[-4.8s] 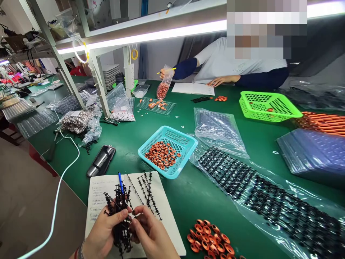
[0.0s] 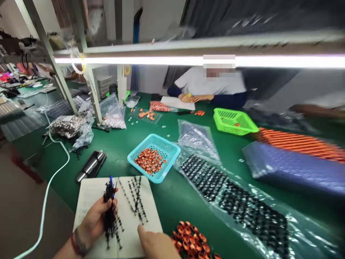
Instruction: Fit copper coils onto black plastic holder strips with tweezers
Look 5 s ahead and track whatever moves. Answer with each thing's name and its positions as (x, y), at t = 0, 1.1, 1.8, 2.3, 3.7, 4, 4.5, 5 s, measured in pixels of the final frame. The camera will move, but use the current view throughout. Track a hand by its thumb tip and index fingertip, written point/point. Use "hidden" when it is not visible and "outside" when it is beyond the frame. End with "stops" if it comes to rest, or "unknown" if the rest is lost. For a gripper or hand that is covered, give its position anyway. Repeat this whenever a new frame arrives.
bundle of black plastic holder strips: (111, 214) (123, 221) (124, 215) (125, 217) (123, 218) stops
left hand: (115, 201)/(118, 190) (134, 216)/(133, 205) (136, 211)/(133, 202) (135, 212)/(134, 200) (133, 210)/(131, 199) (133, 210)/(131, 200) (131, 209)/(128, 203) (131, 208)/(128, 202)

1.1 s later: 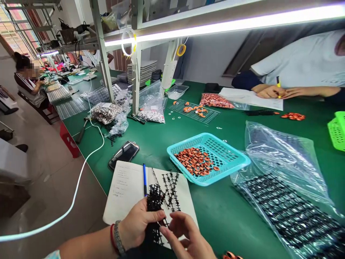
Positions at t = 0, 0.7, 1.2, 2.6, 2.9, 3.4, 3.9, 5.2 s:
left hand: (170, 213)/(167, 201) (172, 209)/(167, 198) (171, 210)/(168, 197) (169, 207)/(165, 194) (170, 207)/(165, 195) (166, 205)/(160, 197) (167, 204)/(161, 196) (174, 211)/(171, 198)

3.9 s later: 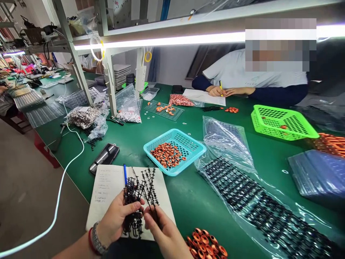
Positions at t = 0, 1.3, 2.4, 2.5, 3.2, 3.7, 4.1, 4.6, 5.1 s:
bundle of black plastic holder strips: (133, 208) (137, 209) (126, 205) (126, 204) (125, 206) (126, 205) (129, 206) (136, 210) (138, 211)
left hand: (144, 203)/(140, 196) (150, 208)/(148, 196) (131, 195)/(132, 188) (130, 194)/(132, 188) (130, 197)/(130, 184) (130, 197)/(132, 186) (135, 199)/(136, 193) (148, 206)/(147, 198) (151, 209)/(151, 198)
right hand: (146, 212)/(144, 218) (147, 208)/(143, 202) (166, 201)/(157, 193) (165, 201)/(157, 193) (160, 201)/(160, 190) (158, 200)/(157, 192) (154, 202)/(157, 189) (144, 210)/(144, 203) (149, 208)/(149, 200)

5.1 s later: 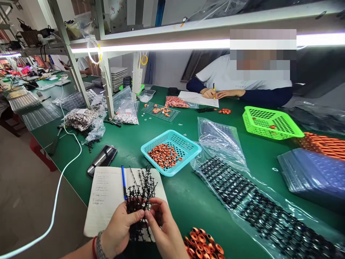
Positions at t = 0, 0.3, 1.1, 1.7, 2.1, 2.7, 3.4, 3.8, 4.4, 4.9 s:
bundle of black plastic holder strips: (137, 213) (135, 213) (137, 215) (136, 216) (134, 216) (141, 219) (138, 222) (129, 213) (141, 214) (139, 213)
left hand: (150, 210)/(149, 200) (146, 207)/(146, 202) (150, 212)/(147, 203) (152, 215)/(148, 205) (148, 211)/(147, 209) (154, 220)/(152, 224) (151, 216)/(156, 209) (141, 204)/(145, 210) (155, 213)/(146, 220) (153, 213)/(147, 222)
right hand: (147, 209)/(147, 202) (140, 217)/(146, 211) (144, 209)/(143, 209) (146, 206)/(144, 205) (151, 204)/(150, 203) (145, 210)/(147, 216) (161, 204)/(160, 213) (172, 199)/(169, 210) (173, 197)/(166, 204) (173, 195)/(168, 194)

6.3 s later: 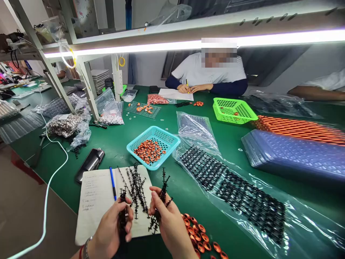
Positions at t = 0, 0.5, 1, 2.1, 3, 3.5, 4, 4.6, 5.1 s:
bundle of black plastic holder strips: (123, 216) (123, 216) (124, 216) (124, 216) (126, 217) (126, 216) (127, 216) (130, 214) (136, 209)
left hand: (129, 199)/(130, 203) (129, 200)/(129, 198) (127, 200)/(129, 199) (131, 200)/(128, 204) (134, 204)/(131, 202) (136, 203)/(131, 201) (134, 202)/(130, 199) (136, 199)/(134, 196) (133, 191)/(137, 190)

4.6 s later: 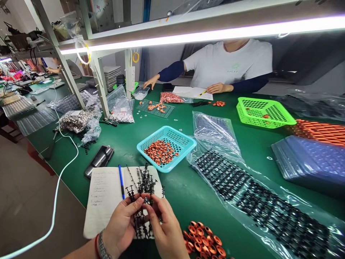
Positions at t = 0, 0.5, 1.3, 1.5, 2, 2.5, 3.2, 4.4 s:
bundle of black plastic holder strips: (139, 214) (145, 209) (148, 199) (147, 201) (149, 195) (146, 186) (155, 180) (141, 195)
small bunch of black plastic holder strips: (145, 181) (145, 181) (145, 181) (145, 181) (145, 181) (145, 181) (145, 181) (155, 178)
left hand: (146, 199)/(143, 195) (143, 191)/(146, 190) (138, 184)/(150, 184) (134, 180)/(145, 179) (100, 186)/(100, 177) (124, 203)/(125, 191) (147, 183)/(147, 185) (142, 175)/(143, 178)
right hand: (147, 205)/(144, 196) (152, 202)/(147, 198) (145, 206)/(140, 196) (142, 207)/(141, 192) (150, 191)/(154, 180) (142, 194)/(156, 180) (162, 195)/(158, 179) (163, 188)/(161, 187)

